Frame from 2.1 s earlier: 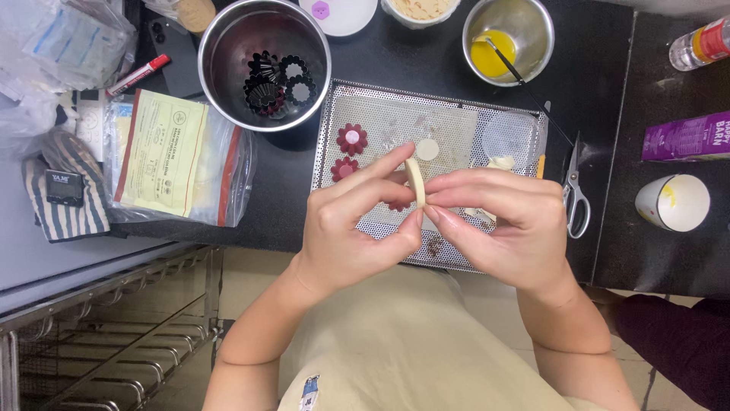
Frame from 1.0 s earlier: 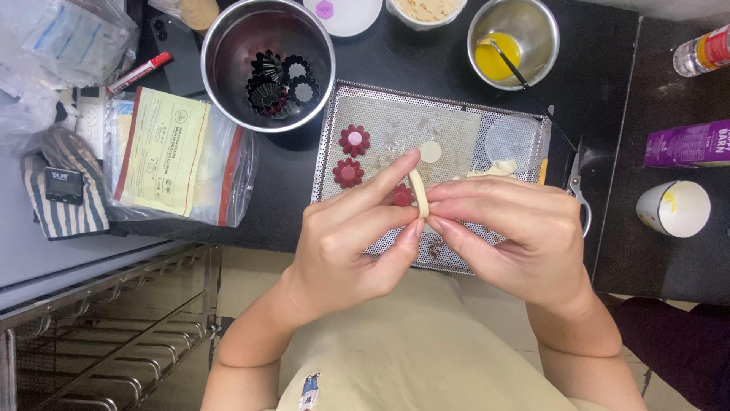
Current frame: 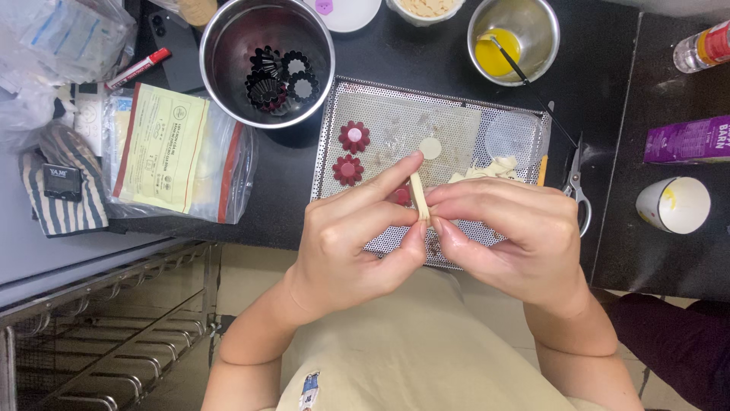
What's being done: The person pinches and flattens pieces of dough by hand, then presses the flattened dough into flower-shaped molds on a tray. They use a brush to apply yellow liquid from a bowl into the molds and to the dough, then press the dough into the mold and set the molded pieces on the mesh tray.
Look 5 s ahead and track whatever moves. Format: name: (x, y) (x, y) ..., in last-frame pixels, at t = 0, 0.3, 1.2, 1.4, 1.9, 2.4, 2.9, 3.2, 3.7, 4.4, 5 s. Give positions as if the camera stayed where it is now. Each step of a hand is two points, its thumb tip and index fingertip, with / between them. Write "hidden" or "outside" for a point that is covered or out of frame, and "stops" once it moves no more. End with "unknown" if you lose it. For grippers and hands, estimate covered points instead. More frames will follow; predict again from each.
stack of round dough wrappers: (420, 198) (418, 197) (416, 193) (416, 192) (413, 196) (423, 189) (423, 201) (419, 198) (389, 164) (399, 201) (400, 220)
thin round dough wrapper: hidden hidden hidden hidden hidden hidden hidden hidden (447, 173) (441, 197) (443, 208)
left hand: (420, 227)/(414, 211) (423, 227)/(428, 205) (418, 230)/(410, 209) (415, 225)/(411, 205) (412, 228)/(408, 213) (422, 226)/(416, 194) (417, 229)/(412, 203) (423, 231)/(409, 209) (409, 169)/(408, 148) (436, 237)/(433, 216) (441, 252)/(438, 232)
right hand: (439, 223)/(436, 202) (435, 214)/(443, 186) (446, 222)/(439, 203) (447, 220)/(439, 201) (436, 226)/(438, 206) (442, 221)/(447, 191) (437, 240)/(445, 210) (437, 231)/(439, 213) (478, 178)/(479, 166) (454, 231)/(462, 213) (453, 238)/(465, 220)

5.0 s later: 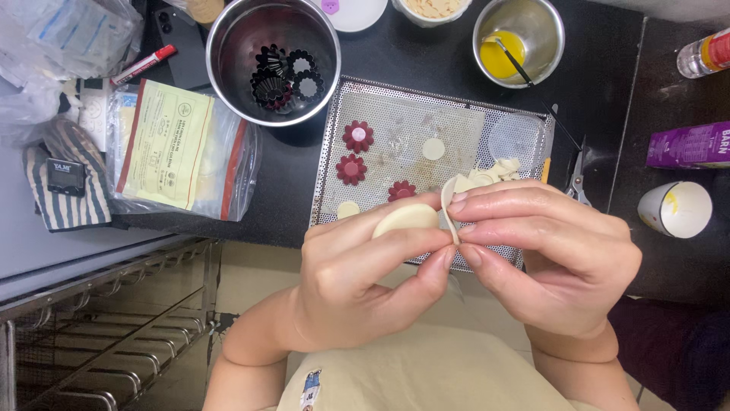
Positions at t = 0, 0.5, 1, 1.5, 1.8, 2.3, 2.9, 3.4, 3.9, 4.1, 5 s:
stack of round dough wrappers: (406, 219) (402, 204) (402, 202) (409, 206) (412, 208) (409, 207) (407, 206) (407, 215) (407, 173) (383, 132) (433, 180)
thin round dough wrapper: (449, 208) (445, 200) (439, 198) (442, 203) (444, 211) (442, 209) (450, 215) (455, 214) (447, 182) (447, 145) (411, 133)
left hand: (446, 251)/(444, 231) (437, 236)/(436, 217) (437, 234)/(431, 220) (434, 238)/(434, 222) (437, 241)/(430, 229) (437, 239)/(428, 226) (436, 246)/(430, 231) (438, 253)/(432, 238) (418, 209)/(433, 200) (395, 157)/(407, 138) (429, 209)/(427, 189)
right hand: (458, 237)/(471, 220) (455, 232)/(460, 213) (447, 229)/(454, 212) (450, 234)/(455, 217) (454, 236)/(454, 220) (450, 235)/(453, 221) (456, 244)/(457, 228) (456, 243)/(463, 229) (447, 201)/(459, 186) (462, 146)/(468, 142) (440, 209)/(451, 190)

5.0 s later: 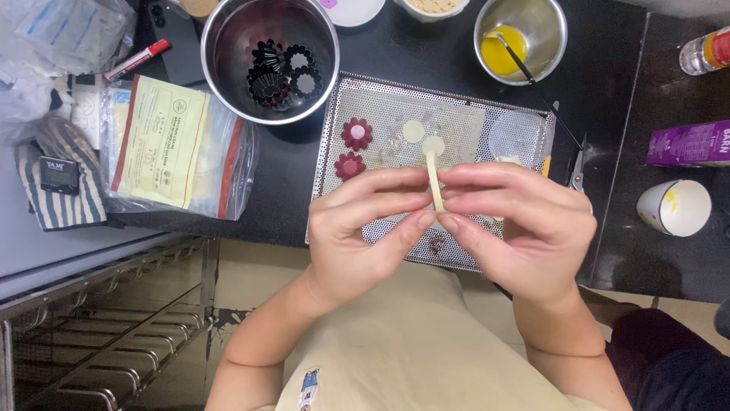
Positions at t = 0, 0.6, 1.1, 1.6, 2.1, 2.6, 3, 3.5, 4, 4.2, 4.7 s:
stack of round dough wrappers: (435, 183) (441, 193) (441, 196) (443, 201) (440, 202) (443, 203) (441, 193) (437, 189) (428, 176) (427, 176) (422, 173)
left hand: (430, 212)/(428, 191) (431, 232)/(428, 209) (431, 231)/(429, 213) (430, 234)/(430, 218) (430, 236)/(428, 222) (429, 235)/(429, 219) (437, 231)/(431, 209) (428, 220)/(427, 199) (427, 210)/(426, 191) (425, 207)/(425, 191) (420, 202)/(420, 192)
right hand: (441, 212)/(452, 193) (451, 224)/(457, 203) (451, 228)/(459, 210) (453, 232)/(457, 211) (449, 235)/(456, 215) (448, 239)/(454, 215) (449, 220)/(459, 207) (448, 222)/(455, 198) (441, 200)/(443, 186) (441, 199)/(444, 189) (427, 197)/(438, 172)

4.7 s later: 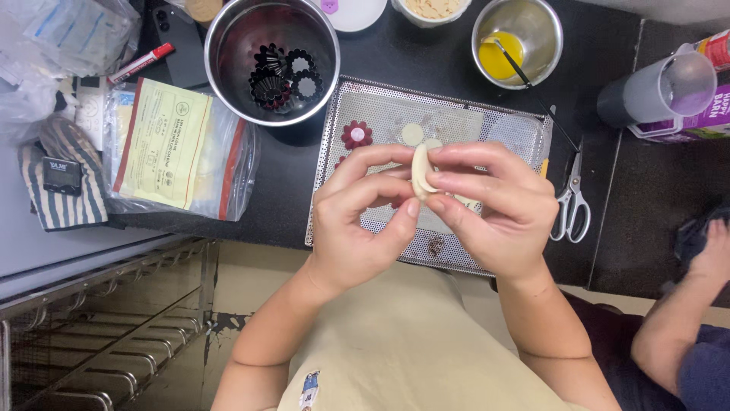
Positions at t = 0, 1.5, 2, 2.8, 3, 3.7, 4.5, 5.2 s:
stack of round dough wrappers: (421, 171) (400, 163) (369, 160) (414, 177) (413, 179) (417, 176) stops
thin round dough wrapper: hidden (414, 140) (387, 123) (380, 121) stops
left hand: (418, 200)/(419, 190) (399, 174)/(396, 177) (364, 164)/(363, 155) (402, 203)/(407, 186) (403, 206)/(407, 187) (409, 207)/(407, 191) (413, 215)/(407, 194) (418, 209)/(407, 190)
right hand: (426, 196)/(436, 170) (412, 157)/(418, 126) (400, 114)/(417, 82) (416, 207)/(425, 180) (421, 208)/(426, 187) (428, 206)/(430, 189) (428, 206)/(429, 189) (426, 201)/(430, 183)

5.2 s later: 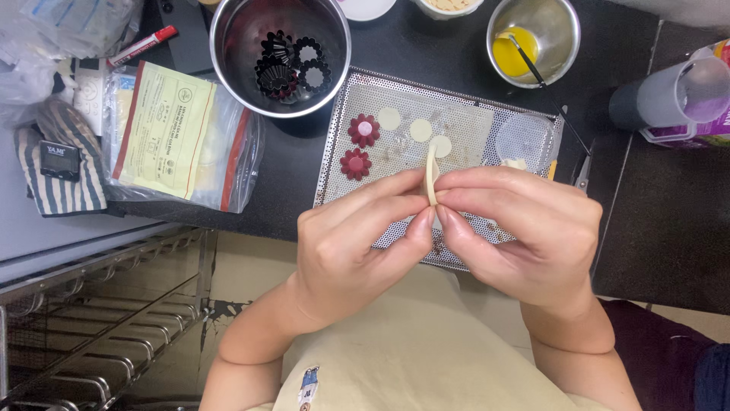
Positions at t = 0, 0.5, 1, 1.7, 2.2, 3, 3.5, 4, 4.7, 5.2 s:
stack of round dough wrappers: (431, 177) (432, 171) (419, 166) (413, 167) (386, 165) (436, 160) (429, 185) (428, 187) (428, 193) (428, 197)
thin round dough wrapper: hidden hidden hidden (431, 154) (468, 118) stops
left hand: (430, 212)/(420, 193) (419, 201)/(416, 187) (426, 194)/(422, 182) (415, 174)/(415, 177) (382, 168)/(381, 175) (430, 190)/(434, 179) (431, 217)/(428, 207) (433, 222)/(426, 210) stops
right hand: (439, 205)/(445, 187) (442, 198)/(445, 184) (431, 184)/(435, 165) (437, 156)/(434, 146) (469, 112)/(465, 104) (445, 187)/(449, 168) (452, 215)/(451, 197) (450, 218)/(449, 201) (451, 223)/(452, 205) (453, 223)/(450, 208)

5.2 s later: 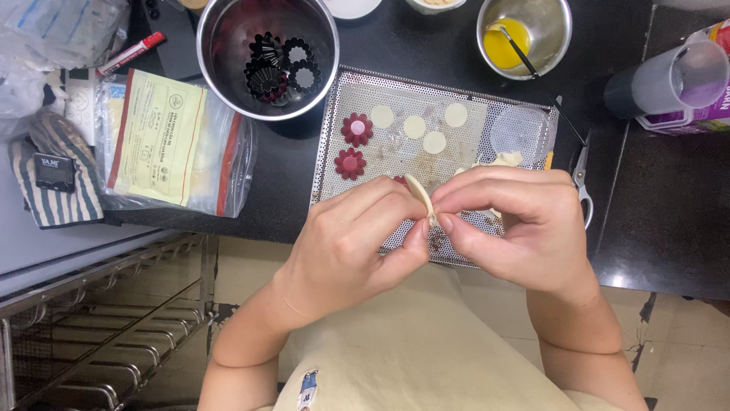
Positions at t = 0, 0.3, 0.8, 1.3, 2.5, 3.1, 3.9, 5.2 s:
stack of round dough wrappers: (420, 196) (421, 192) (419, 186) (391, 181) (432, 174) (419, 192) stops
thin round dough wrapper: hidden hidden (434, 189) hidden (458, 137) stops
left hand: (425, 224)/(419, 211) (421, 220)/(418, 209) (409, 199)/(406, 193) (407, 196)/(408, 191) (419, 199)/(425, 181) (420, 222)/(423, 206) (422, 221)/(419, 207) (430, 225)/(427, 211)
right hand: (447, 221)/(442, 206) (441, 218)/(440, 202) (442, 185)/(445, 178) (407, 193)/(405, 181) (439, 198)/(442, 184) (441, 216)/(445, 203) stops

